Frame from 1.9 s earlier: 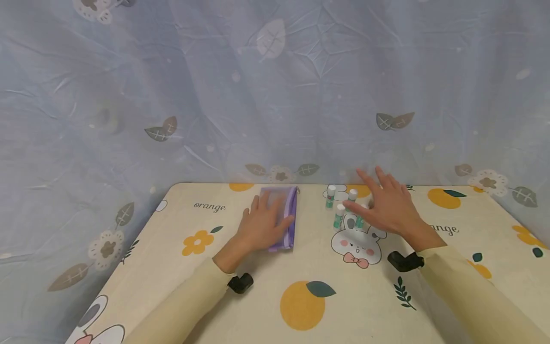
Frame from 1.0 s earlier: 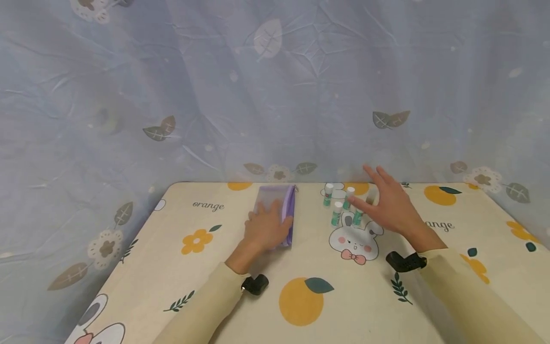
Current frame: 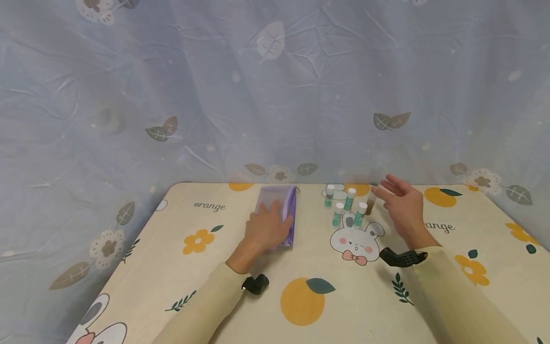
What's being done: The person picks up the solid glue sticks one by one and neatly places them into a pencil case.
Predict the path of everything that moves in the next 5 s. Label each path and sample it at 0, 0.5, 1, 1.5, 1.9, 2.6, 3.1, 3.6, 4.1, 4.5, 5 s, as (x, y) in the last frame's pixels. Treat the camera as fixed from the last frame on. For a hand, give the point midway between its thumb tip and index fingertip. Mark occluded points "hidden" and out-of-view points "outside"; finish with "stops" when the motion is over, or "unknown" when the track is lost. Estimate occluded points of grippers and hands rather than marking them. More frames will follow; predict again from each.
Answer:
brown glue stick with pale cap: (370, 204) (370, 204) (371, 202) (371, 201) (372, 200) (377, 189) (377, 182) (375, 177) (369, 175) (361, 175) (347, 174)
right hand: (380, 180) (374, 188) (372, 196) (369, 198) (370, 197) (374, 183) (374, 175) (372, 170) (367, 169) (358, 168) (343, 168)

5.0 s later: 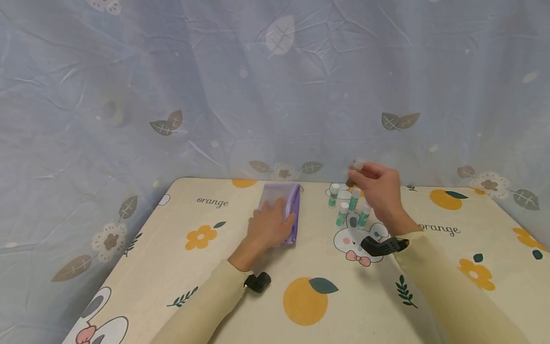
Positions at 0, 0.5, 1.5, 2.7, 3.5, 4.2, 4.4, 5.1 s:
brown glue stick with pale cap: (354, 174) (335, 172) (309, 173) (301, 176) (299, 180) (302, 188) (303, 191) (303, 198)
right hand: (350, 168) (330, 169) (304, 170) (297, 171) (294, 175) (297, 183) (297, 186) (299, 194)

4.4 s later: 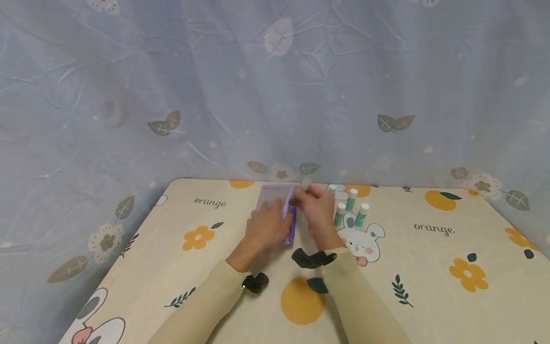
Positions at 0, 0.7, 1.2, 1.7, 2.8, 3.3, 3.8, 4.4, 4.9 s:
right hand: (295, 186) (297, 194) (288, 204) (288, 206) (289, 214) (288, 207) (294, 197) (297, 179) (301, 176)

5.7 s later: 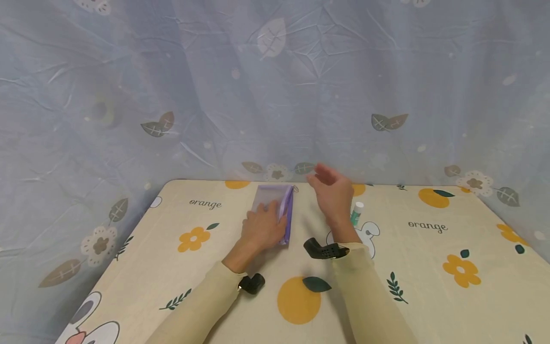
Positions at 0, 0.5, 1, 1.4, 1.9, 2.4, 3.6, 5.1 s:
right hand: (312, 169) (334, 165) (357, 164) (365, 164) (367, 172) (361, 183) (354, 196) (355, 206)

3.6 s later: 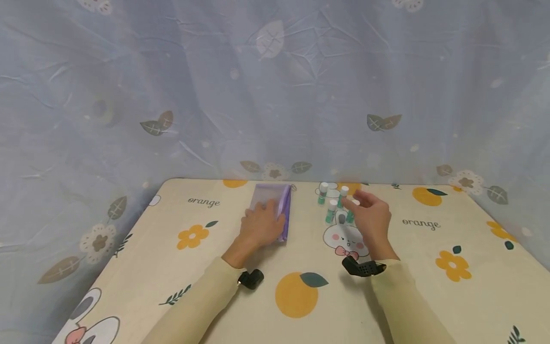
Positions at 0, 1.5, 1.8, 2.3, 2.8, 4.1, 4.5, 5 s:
green glue stick with white cap: (352, 212) (355, 208) (358, 203) (358, 191) (351, 186) (319, 183) (304, 188) (297, 189)
right hand: (350, 194) (351, 204) (354, 199) (352, 188) (344, 183) (311, 183) (296, 188) (289, 190)

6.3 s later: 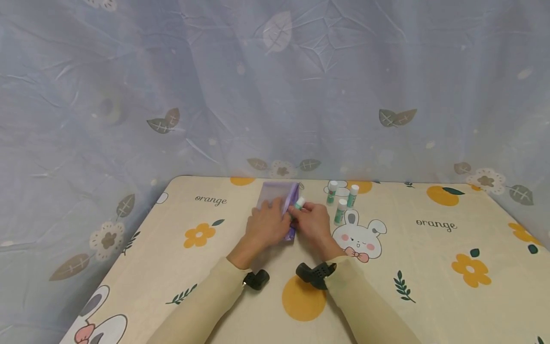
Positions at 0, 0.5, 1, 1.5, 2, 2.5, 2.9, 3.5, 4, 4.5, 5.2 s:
right hand: (290, 206) (290, 208) (290, 208) (291, 204) (290, 193) (292, 184) (293, 180) (304, 180) (320, 180) (338, 182) (344, 186)

